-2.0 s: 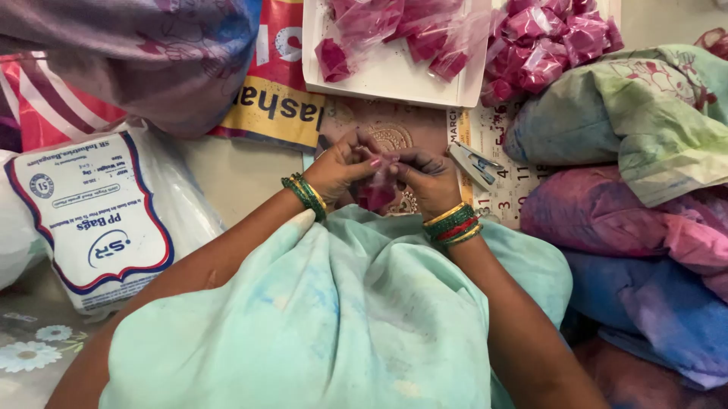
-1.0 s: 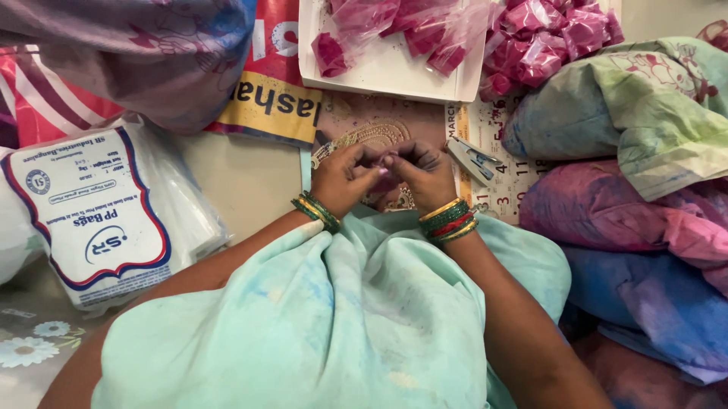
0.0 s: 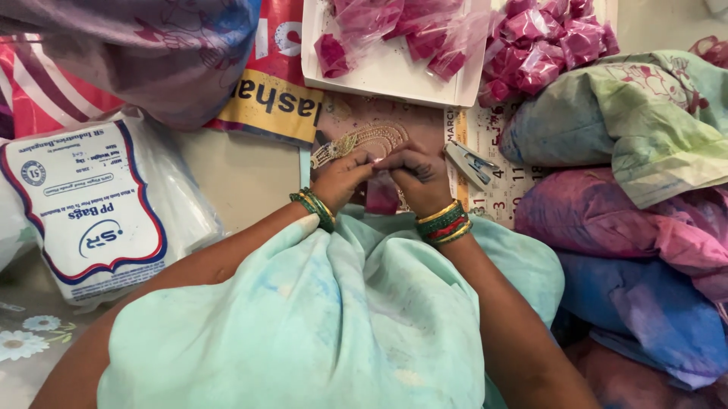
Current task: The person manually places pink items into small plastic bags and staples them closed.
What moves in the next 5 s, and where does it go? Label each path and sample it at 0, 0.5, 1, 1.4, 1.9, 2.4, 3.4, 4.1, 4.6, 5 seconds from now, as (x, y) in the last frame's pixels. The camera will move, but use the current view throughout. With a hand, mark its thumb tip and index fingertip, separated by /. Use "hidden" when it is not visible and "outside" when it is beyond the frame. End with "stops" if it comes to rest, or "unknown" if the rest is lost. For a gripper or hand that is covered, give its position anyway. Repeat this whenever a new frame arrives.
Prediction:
small plastic bag of pink powder: (382, 192) (378, 194) (377, 190) (373, 191) (375, 195) (375, 191) (370, 182) (375, 181) stops
left hand: (373, 166)/(379, 168) (374, 162)/(386, 159) (376, 158)/(385, 157) (369, 159)/(376, 159) (366, 158)/(376, 160) (369, 155)/(376, 154) (369, 153)/(371, 150) (372, 153)/(375, 151) (369, 153)/(370, 148) (381, 172)/(381, 158)
right hand: (393, 172)/(381, 166) (390, 171)/(380, 156) (389, 160)/(395, 136) (385, 162)/(381, 142) (385, 168)/(374, 158) (393, 167)/(375, 154) (383, 159)/(384, 147) (386, 159)/(389, 158) (384, 155)/(376, 145) (382, 157)/(381, 151)

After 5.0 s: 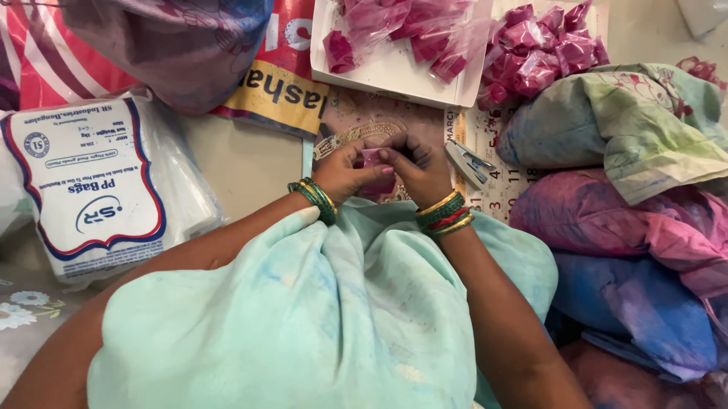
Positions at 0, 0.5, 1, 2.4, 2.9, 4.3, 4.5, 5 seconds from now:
small plastic bag of pink powder: (377, 173) (378, 166) (374, 169) (369, 165) (377, 167) (371, 169) (369, 167) (368, 161)
left hand: (386, 168)/(385, 155) (376, 154)/(380, 147) (376, 148)/(376, 146) (361, 163)/(364, 156) (377, 159)/(370, 155) (369, 150)/(374, 149) (366, 149)/(371, 147) (371, 153)/(374, 143)

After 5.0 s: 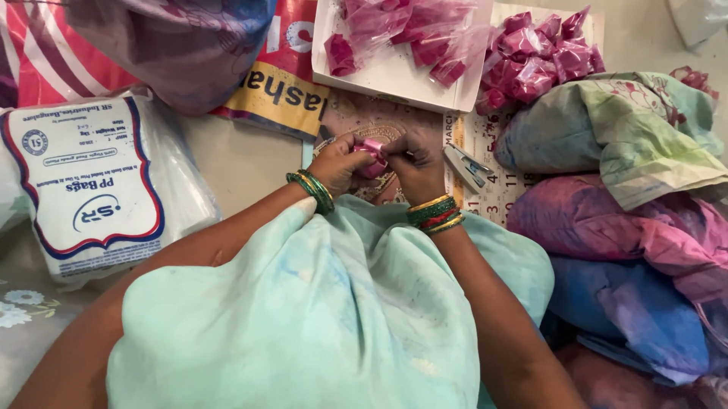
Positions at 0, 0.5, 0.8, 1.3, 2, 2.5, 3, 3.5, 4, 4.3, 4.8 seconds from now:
small plastic bag of pink powder: (370, 161) (368, 164) (367, 165) (373, 162) (375, 163) (368, 159) (387, 165) (395, 163) (398, 167) (396, 168) (396, 173)
small metal stapler: (468, 167) (468, 167) (468, 167) (468, 167) (468, 167) (453, 156) (437, 145) (433, 146) (432, 148) stops
left hand: (372, 154)/(376, 144) (373, 147)/(370, 146) (369, 146)/(367, 147) (373, 147)/(374, 147) (373, 145)/(374, 145) (365, 142)/(365, 141) (384, 156)/(379, 149) (394, 163)/(388, 154) (392, 165)/(389, 159) (394, 166)/(392, 159) (401, 172)/(392, 162)
right hand: (388, 156)/(389, 152) (385, 163)/(380, 155) (391, 154)/(384, 140) (384, 154)/(388, 152) (385, 151)/(391, 150) (436, 148)/(454, 142) (481, 113)/(447, 114) (488, 119)/(446, 123) (489, 122)/(450, 127) stops

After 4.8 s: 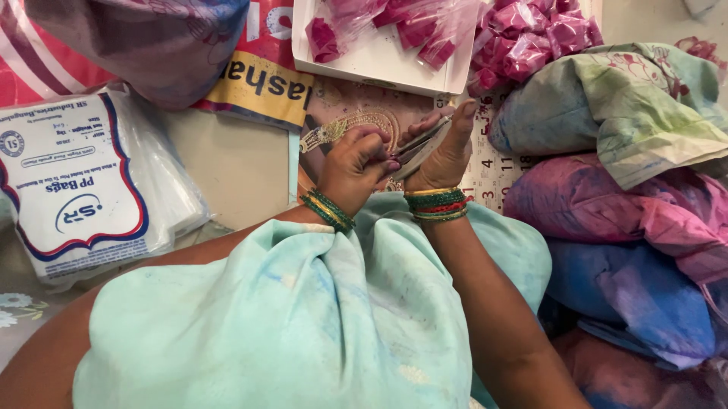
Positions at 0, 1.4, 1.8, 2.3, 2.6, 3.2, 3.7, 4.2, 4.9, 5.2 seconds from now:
small plastic bag of pink powder: (388, 166) (379, 177) (373, 171) (374, 175) (363, 161) (359, 159) (359, 158) (399, 141) (486, 115) (486, 115)
small metal stapler: (421, 144) (401, 159) (401, 154) (435, 137) hidden hidden hidden (405, 171) stops
small plastic bag of pink powder: (323, 39) (323, 39) (323, 39) (323, 39) (323, 39) (323, 39) (323, 39) (323, 39) (349, 56) (361, 63)
left hand: (393, 165)/(383, 155) (385, 184)/(375, 168) (384, 182)/(373, 167) (362, 165)/(357, 162) (348, 151)/(343, 150) (354, 146)/(349, 147) (370, 167)/(359, 150) (352, 155)/(336, 135) (354, 44)/(381, 27) (341, 35)/(352, 29)
right hand: (479, 109)/(442, 121) (448, 108)/(416, 136) (446, 106)/(416, 133) (458, 82)/(445, 109) (383, 143)/(393, 133) (368, 147)/(364, 142) (368, 148)/(367, 142) (413, 128)/(411, 124) (424, 118)/(423, 113) (409, 130)/(407, 124)

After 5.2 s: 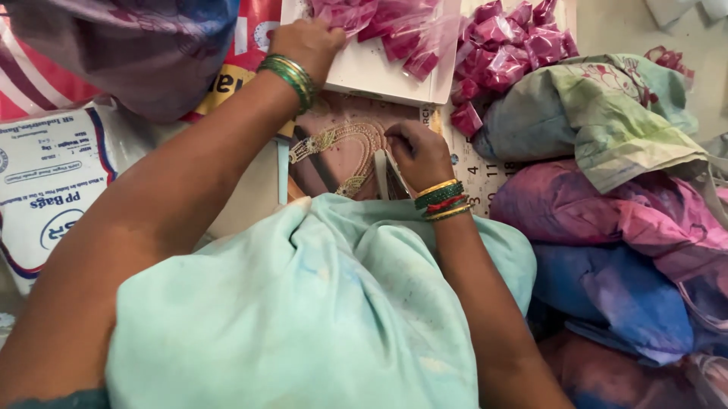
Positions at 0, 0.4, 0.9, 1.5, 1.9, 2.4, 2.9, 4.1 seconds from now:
small plastic bag of pink powder: (339, 75) (353, 83) (362, 150) (349, 165) (346, 171) (344, 155) (336, 159) (349, 161)
left hand: (323, 46)/(334, 40) (322, 87)/(333, 71) (341, 152)/(348, 136) (338, 167)/(329, 158) (338, 155)/(334, 150) (330, 143)/(329, 125) (331, 152)/(329, 133) (338, 169)/(340, 159)
right hand: (393, 138)/(391, 133) (376, 146)/(395, 91) (368, 177)/(365, 154) (362, 167)/(362, 157) (366, 177)/(351, 164) (357, 170)/(363, 165) (361, 173)/(360, 166) (359, 167)/(358, 162)

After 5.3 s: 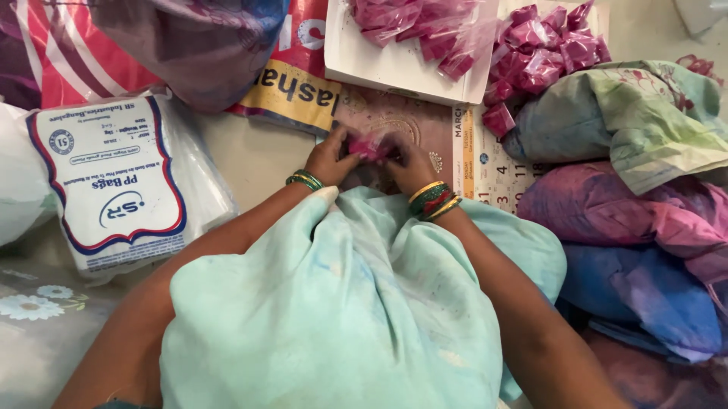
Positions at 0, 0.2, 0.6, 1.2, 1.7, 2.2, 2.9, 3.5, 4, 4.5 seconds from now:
small plastic bag of pink powder: (367, 147) (376, 145) (378, 143) (374, 146) (376, 150) (374, 152) (376, 159) (379, 144) (377, 138) (387, 170)
left hand: (362, 156)/(358, 135) (364, 159)/(349, 124) (365, 163)/(359, 134) (367, 158)/(363, 139) (374, 160)/(368, 151) (374, 156)/(364, 155) (374, 153)/(372, 151) (383, 152)/(380, 149) (381, 150)/(383, 146) (374, 147)/(377, 148)
right hand: (384, 163)/(382, 142) (380, 165)/(391, 136) (389, 158)/(392, 142) (385, 166)/(387, 147) (385, 167)/(387, 153) (384, 163)/(386, 151) (386, 162)/(390, 156) (395, 151)/(397, 145) (390, 158)/(382, 138) (415, 146)/(412, 132)

